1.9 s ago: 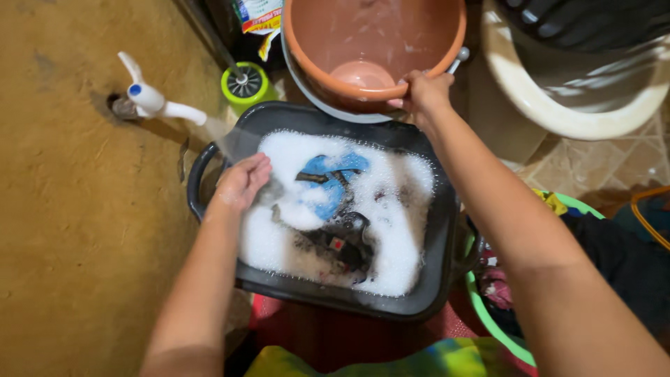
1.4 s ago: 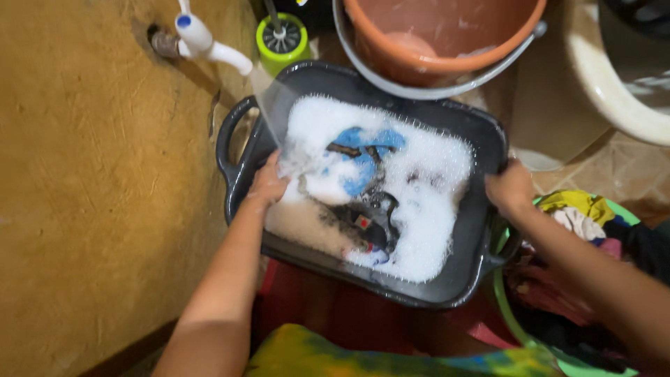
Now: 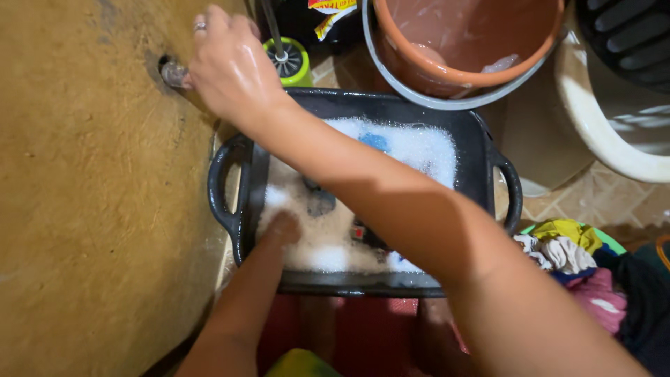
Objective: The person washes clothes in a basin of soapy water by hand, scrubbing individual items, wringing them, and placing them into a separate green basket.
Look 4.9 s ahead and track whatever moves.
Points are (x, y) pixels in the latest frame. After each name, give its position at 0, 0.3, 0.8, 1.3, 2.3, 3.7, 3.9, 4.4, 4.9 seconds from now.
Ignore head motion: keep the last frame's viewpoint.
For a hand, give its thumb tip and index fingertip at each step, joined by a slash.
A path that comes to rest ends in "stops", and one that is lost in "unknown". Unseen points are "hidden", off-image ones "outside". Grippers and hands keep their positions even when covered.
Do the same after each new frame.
white tap handle with blue cap: (209, 44) (180, 52) stops
dark teal-blue underwear: hidden hidden hidden hidden hidden (358, 162) (323, 155) (330, 183) (334, 174)
white bar of soap: hidden hidden hidden hidden hidden (401, 207) (390, 201) (357, 184) (391, 169)
left hand: (307, 237)/(297, 217) (329, 222)/(326, 194) (319, 201)/(308, 190) (318, 211)/(304, 213) (331, 222)/(321, 207) (351, 162)/(370, 134) (328, 161)/(332, 130) (359, 202)/(368, 196) (325, 149)/(336, 163)
right hand: (193, 89)/(219, 58) (312, 150)/(320, 102) (361, 213)/(380, 199) (336, 208)/(345, 192) (400, 24)/(396, 21) (402, 182)/(393, 183) (393, 181)/(385, 183) (351, 182)/(353, 170) (353, 174)/(359, 159)

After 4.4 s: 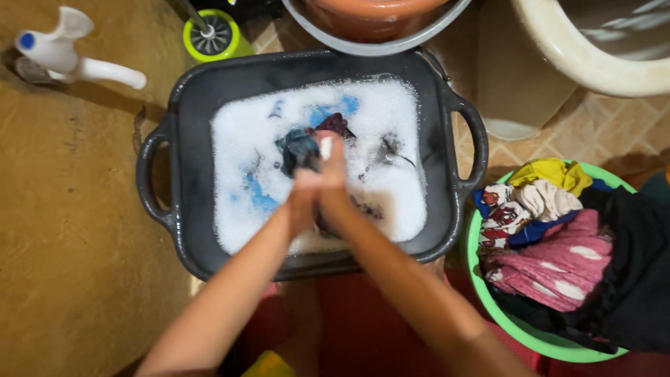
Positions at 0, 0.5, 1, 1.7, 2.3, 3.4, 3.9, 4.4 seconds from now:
dark teal-blue underwear: (300, 152) (297, 141) (334, 134) (318, 129) (333, 127) (315, 158) (332, 178) (361, 158)
white bar of soap: (326, 148) (351, 123) hidden hidden hidden (360, 234) stops
left hand: (332, 167)/(341, 159) (281, 115)/(297, 129) (341, 161)/(353, 152) (326, 149)/(338, 149) (313, 92)/(317, 94) (316, 137)/(321, 136) (337, 139)/(341, 147) (330, 131)/(327, 146)
right hand: (324, 147)/(325, 134) (318, 138)/(322, 120) (352, 125)/(343, 121) (325, 136)/(324, 135) (340, 138)/(331, 132) (294, 160)/(301, 149) (347, 124)/(345, 140) (438, 99)/(424, 105)

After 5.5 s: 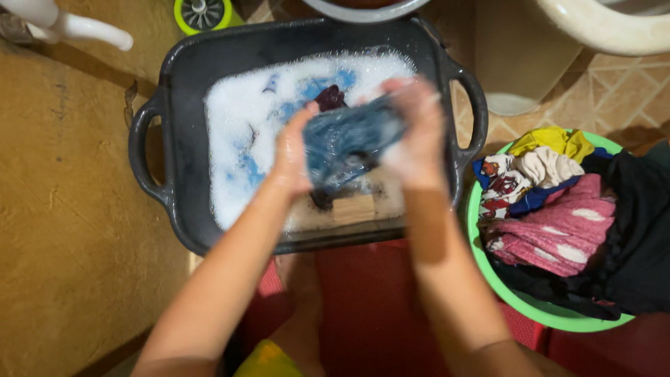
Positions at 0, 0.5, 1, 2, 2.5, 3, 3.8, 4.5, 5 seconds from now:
dark teal-blue underwear: (351, 141) (348, 152) (315, 122) (326, 125) (335, 157) (328, 122) (350, 150) (332, 138) (336, 104)
left hand: (323, 107)/(337, 121) (326, 123)/(351, 129) (257, 86)/(279, 95) (282, 66)/(294, 90) (338, 120)/(347, 129) (309, 75)/(318, 88) (354, 108)/(367, 130) (333, 127)/(335, 126) (322, 82)/(320, 86)
right hand: (432, 64)/(406, 88) (327, 128)/(330, 130) (328, 144)/(339, 113) (380, 93)/(374, 119) (322, 108)/(334, 140) (377, 112)/(384, 131) (369, 78)/(380, 78) (346, 114)/(336, 116) (337, 144)/(363, 77)

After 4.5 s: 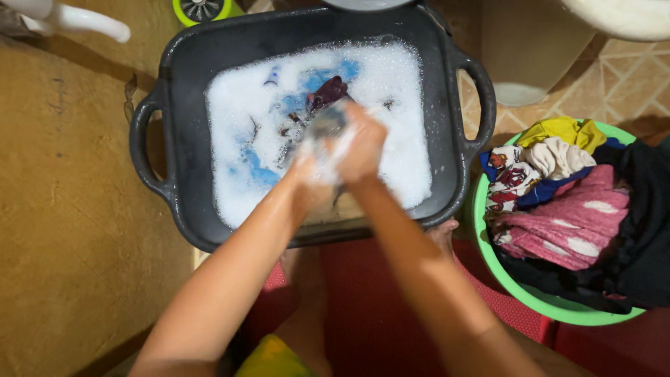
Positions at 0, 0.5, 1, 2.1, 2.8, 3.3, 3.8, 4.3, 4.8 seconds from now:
dark teal-blue underwear: (328, 131) (331, 96) (295, 136) (328, 144) (349, 160) (320, 157) (335, 148) (292, 145) (347, 139)
left hand: (329, 120)/(331, 119) (317, 73)/(315, 77) (299, 115)/(302, 111) (318, 100)/(329, 113) (356, 122)/(354, 131) (318, 109)/(347, 126) (339, 95)/(342, 116) (319, 102)/(330, 108) (333, 164)/(325, 163)
right hand: (342, 106)/(332, 108) (333, 137)/(359, 67) (276, 165)/(286, 127) (321, 122)/(313, 111) (359, 73)/(361, 105) (319, 109)/(325, 107) (356, 85)/(356, 78) (267, 150)/(291, 136) (365, 155)/(361, 125)

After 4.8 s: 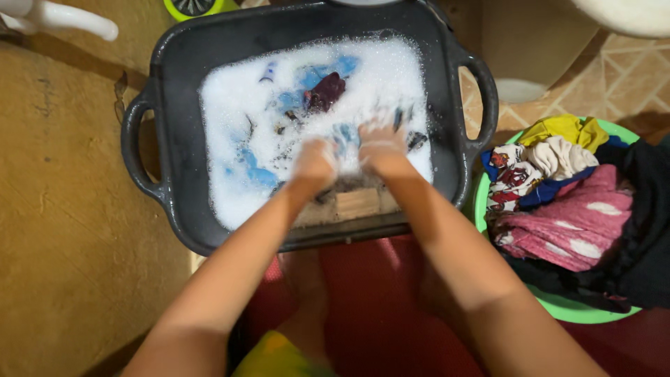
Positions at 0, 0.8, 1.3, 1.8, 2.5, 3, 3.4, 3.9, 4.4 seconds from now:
dark teal-blue underwear: (351, 138) (322, 105) (310, 148) hidden hidden hidden hidden hidden hidden
white bar of soap: (357, 203) (357, 203) (357, 203) (357, 203) (369, 151) (376, 119) (369, 126) (373, 123) (401, 107)
light blue underwear with dark waistband: hidden hidden hidden hidden hidden hidden (295, 107) (333, 123) (335, 131)
left hand: (337, 164)/(329, 163) (296, 81)/(334, 85) (292, 82)/(303, 86) (328, 175)/(319, 170) (304, 160)/(279, 129) (332, 142)/(311, 126) (309, 49)/(295, 60) (331, 92)/(328, 64) (338, 117)/(348, 124)
right hand: (369, 155)/(365, 124) (340, 141)/(326, 100) (315, 170)/(319, 143) (367, 39)/(361, 35) (325, 188)/(315, 154) (365, 129)/(370, 116) (349, 128)/(354, 115) (351, 119)/(352, 102) (370, 92)/(379, 85)

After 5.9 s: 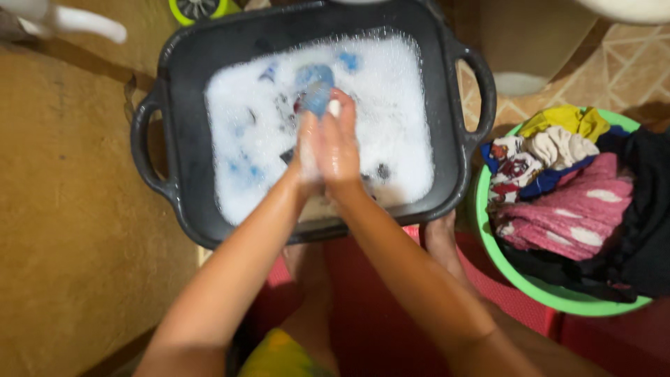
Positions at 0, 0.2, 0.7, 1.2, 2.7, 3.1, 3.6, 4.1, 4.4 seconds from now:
white bar of soap: (334, 107) hidden hidden hidden (358, 198) stops
light blue underwear with dark waistband: (316, 96) (347, 103) (345, 130) (338, 113) (359, 123) (341, 155) (368, 130) (360, 156) (344, 148)
left hand: (324, 101)/(346, 109) (319, 88)/(355, 91) (340, 125)/(358, 131) (313, 76)/(336, 76) (346, 120)/(360, 125) (345, 118)/(358, 126) (340, 114)/(328, 127) (341, 109)/(361, 118) (357, 122)/(362, 126)
right hand: (338, 113)/(332, 104) (363, 101)/(344, 94) (354, 101)/(346, 100) (350, 103)/(338, 99) (339, 109)/(349, 122) (355, 97)/(352, 120) (442, 73)/(427, 81) (351, 88)/(351, 104) (369, 68)/(360, 82)

